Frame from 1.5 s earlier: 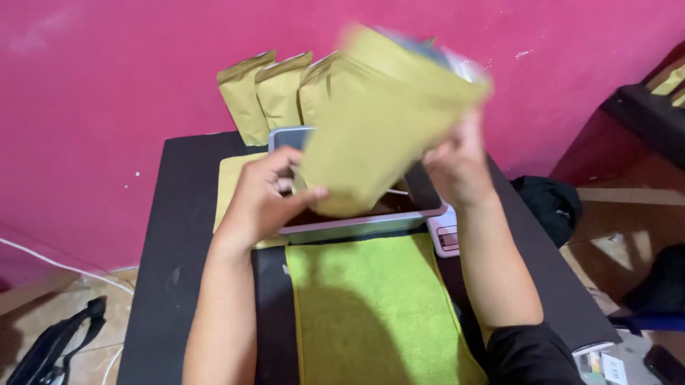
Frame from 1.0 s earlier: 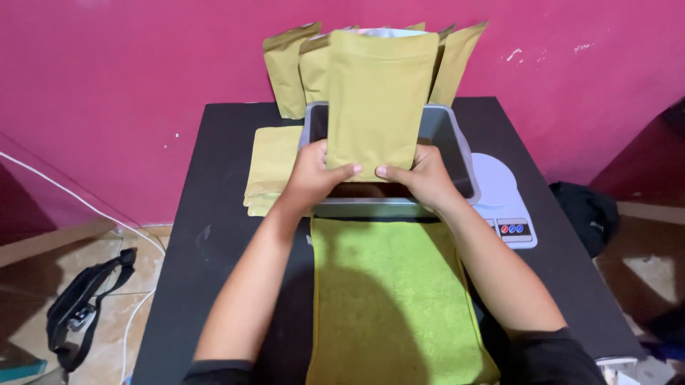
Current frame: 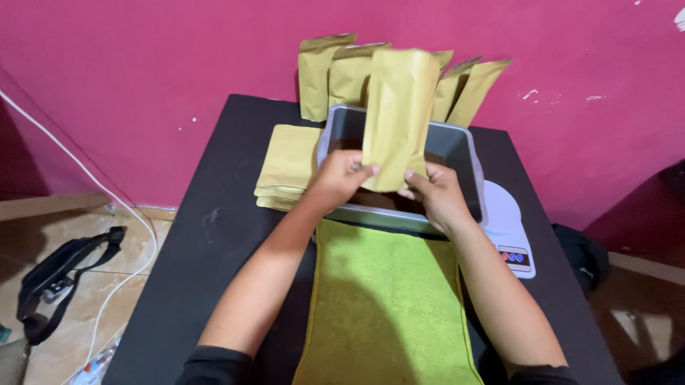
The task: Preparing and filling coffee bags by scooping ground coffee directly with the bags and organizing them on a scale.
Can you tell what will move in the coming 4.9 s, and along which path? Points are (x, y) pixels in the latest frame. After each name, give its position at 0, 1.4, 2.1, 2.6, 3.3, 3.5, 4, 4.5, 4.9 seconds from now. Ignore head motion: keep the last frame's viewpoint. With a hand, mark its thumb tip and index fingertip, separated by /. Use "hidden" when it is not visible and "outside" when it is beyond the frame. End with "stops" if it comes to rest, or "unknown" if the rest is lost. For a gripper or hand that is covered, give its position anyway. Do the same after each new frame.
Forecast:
empty kraft paper pouch: (399, 120) (409, 140) (359, 151) (342, 145) (413, 93) (415, 99) (421, 105) (416, 112) (426, 145)
left hand: (376, 170)/(379, 165) (399, 206)/(387, 185) (379, 247)/(381, 139) (371, 213)/(370, 101) (443, 144)/(379, 50) (430, 146)/(384, 51) (431, 156)/(397, 47) (423, 161)/(411, 54) (422, 193)/(464, 104)
right hand: (407, 174)/(405, 169) (398, 199)/(404, 176) (413, 192)/(406, 175) (414, 185)/(407, 166) (430, 62)/(431, 47) (482, 68)/(558, 5) (434, 128)/(487, 46) (490, 176)/(515, 141) (479, 169)/(492, 175)

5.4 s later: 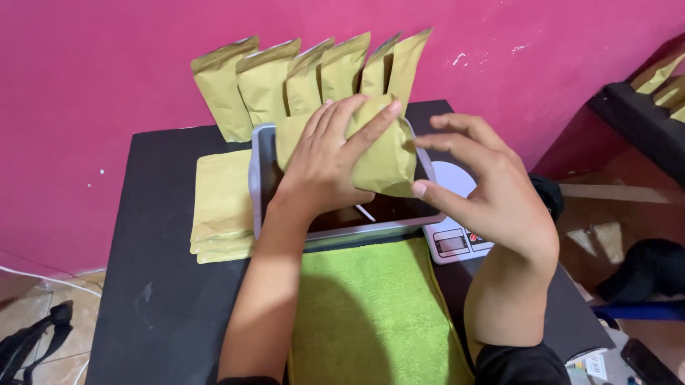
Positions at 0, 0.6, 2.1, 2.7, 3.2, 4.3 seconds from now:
empty kraft paper pouch: (353, 144) (356, 154) (387, 149) (375, 164) (410, 137) (401, 173)
left hand: (361, 192)/(397, 103) (326, 125)/(334, 108) (359, 159)/(356, 134) (347, 150)/(340, 137) (374, 150)/(369, 127) (376, 185)/(381, 161)
right hand: (418, 191)/(417, 145) (421, 141)/(421, 119) (416, 162)/(426, 138) (421, 154)/(418, 140) (454, 149)/(461, 124) (422, 179)/(427, 162)

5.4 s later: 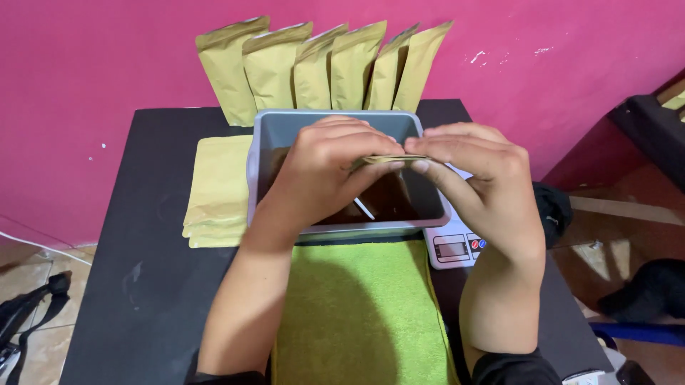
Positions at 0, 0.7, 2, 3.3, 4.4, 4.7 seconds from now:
empty kraft paper pouch: (391, 160) (390, 144) (379, 178) (598, 46) hidden hidden
left hand: (397, 168)/(399, 153) (369, 121)/(367, 131) (381, 140)/(394, 150) (381, 190)/(352, 51) (206, 190)/(188, 188) (204, 183)/(188, 179)
right hand: (416, 167)/(412, 148) (427, 136)/(463, 76) (404, 150)/(409, 145) (662, 118)/(672, 99) (549, 157)/(551, 136) (566, 161)/(563, 139)

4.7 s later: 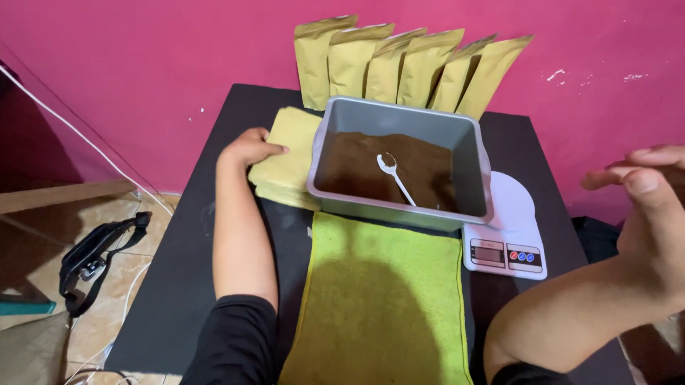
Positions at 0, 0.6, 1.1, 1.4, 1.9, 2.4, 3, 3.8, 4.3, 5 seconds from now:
stack of flat kraft pouches: (287, 156) (224, 120) (402, 256) (401, 256) (413, 233) (409, 233) (446, 238) (427, 227) (426, 234) (424, 276)
left hand: (284, 153)/(271, 148) (207, 149)/(171, 100) (392, 273)/(372, 232) (385, 268)/(378, 256) (389, 282)/(389, 252) (391, 272)/(387, 241) (381, 275)/(378, 235) (388, 277)/(388, 232) (382, 286)/(382, 244) (378, 248)/(391, 266)
right hand: (640, 173)/(641, 151) outside (410, 294)/(417, 259) (410, 306)/(422, 248) (415, 292)/(420, 262) (416, 284)/(414, 254) (471, 288)/(455, 246) (431, 306)/(422, 259) (423, 276)/(426, 253) (415, 290)/(411, 256)

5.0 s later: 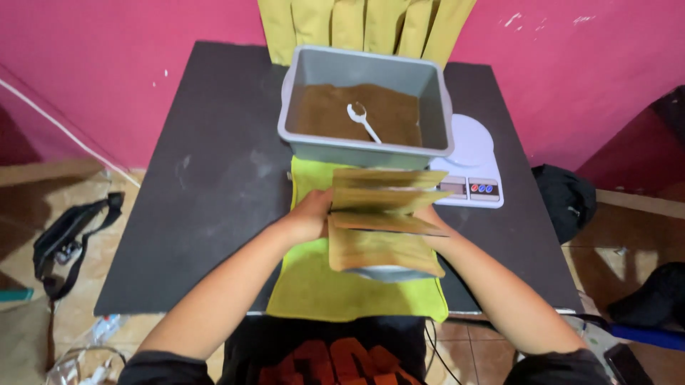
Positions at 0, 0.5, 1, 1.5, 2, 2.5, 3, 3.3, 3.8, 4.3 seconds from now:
stack of flat kraft pouches: (383, 217) (373, 181) (375, 189) (201, 84) (234, 118) stops
filled kraft paper pouch: (447, 29) (447, 29) (447, 29) (447, 29) (447, 29) (447, 22) (521, 7) (402, 208) (369, 225) (359, 222)
left hand: (338, 191)/(352, 209) (348, 233)/(353, 207) (352, 235)/(353, 205) (162, 102)/(153, 63) (219, 101)/(212, 97) (193, 79)/(202, 88) (169, 47)/(165, 43) (283, 160)/(319, 110) (358, 213)/(391, 203) (355, 196)/(373, 192)
right hand: (375, 227)/(370, 197) (383, 244)/(376, 212) (384, 241)/(379, 213) (381, 236)/(372, 216) (430, 169)/(432, 173) outside outside (460, 152)/(457, 148) (424, 211)/(416, 193) (422, 231)/(401, 205)

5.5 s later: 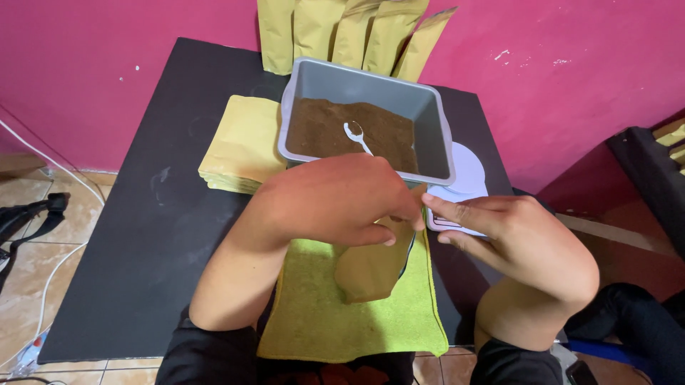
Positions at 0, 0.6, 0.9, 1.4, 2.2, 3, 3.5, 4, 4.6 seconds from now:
filled kraft paper pouch: (377, 257) (376, 257) (375, 256) (370, 255) (372, 256) (379, 255) (381, 237) (387, 237) (386, 238)
left hand: (379, 233)/(412, 231) (380, 221)/(408, 215) (381, 221)/(407, 215) (374, 222)/(406, 223) (394, 231)/(400, 228) (418, 229)/(418, 232) (381, 244)/(409, 234) (387, 216)/(380, 205) (445, 182)/(419, 180)
right hand: (451, 247)/(427, 201) (447, 248)/(421, 201) (449, 249)/(420, 206) (420, 210)/(417, 214) (421, 219)/(423, 222) (422, 221)/(424, 227) (440, 240)/(430, 234) (419, 249)/(414, 203) (440, 226)/(471, 218)

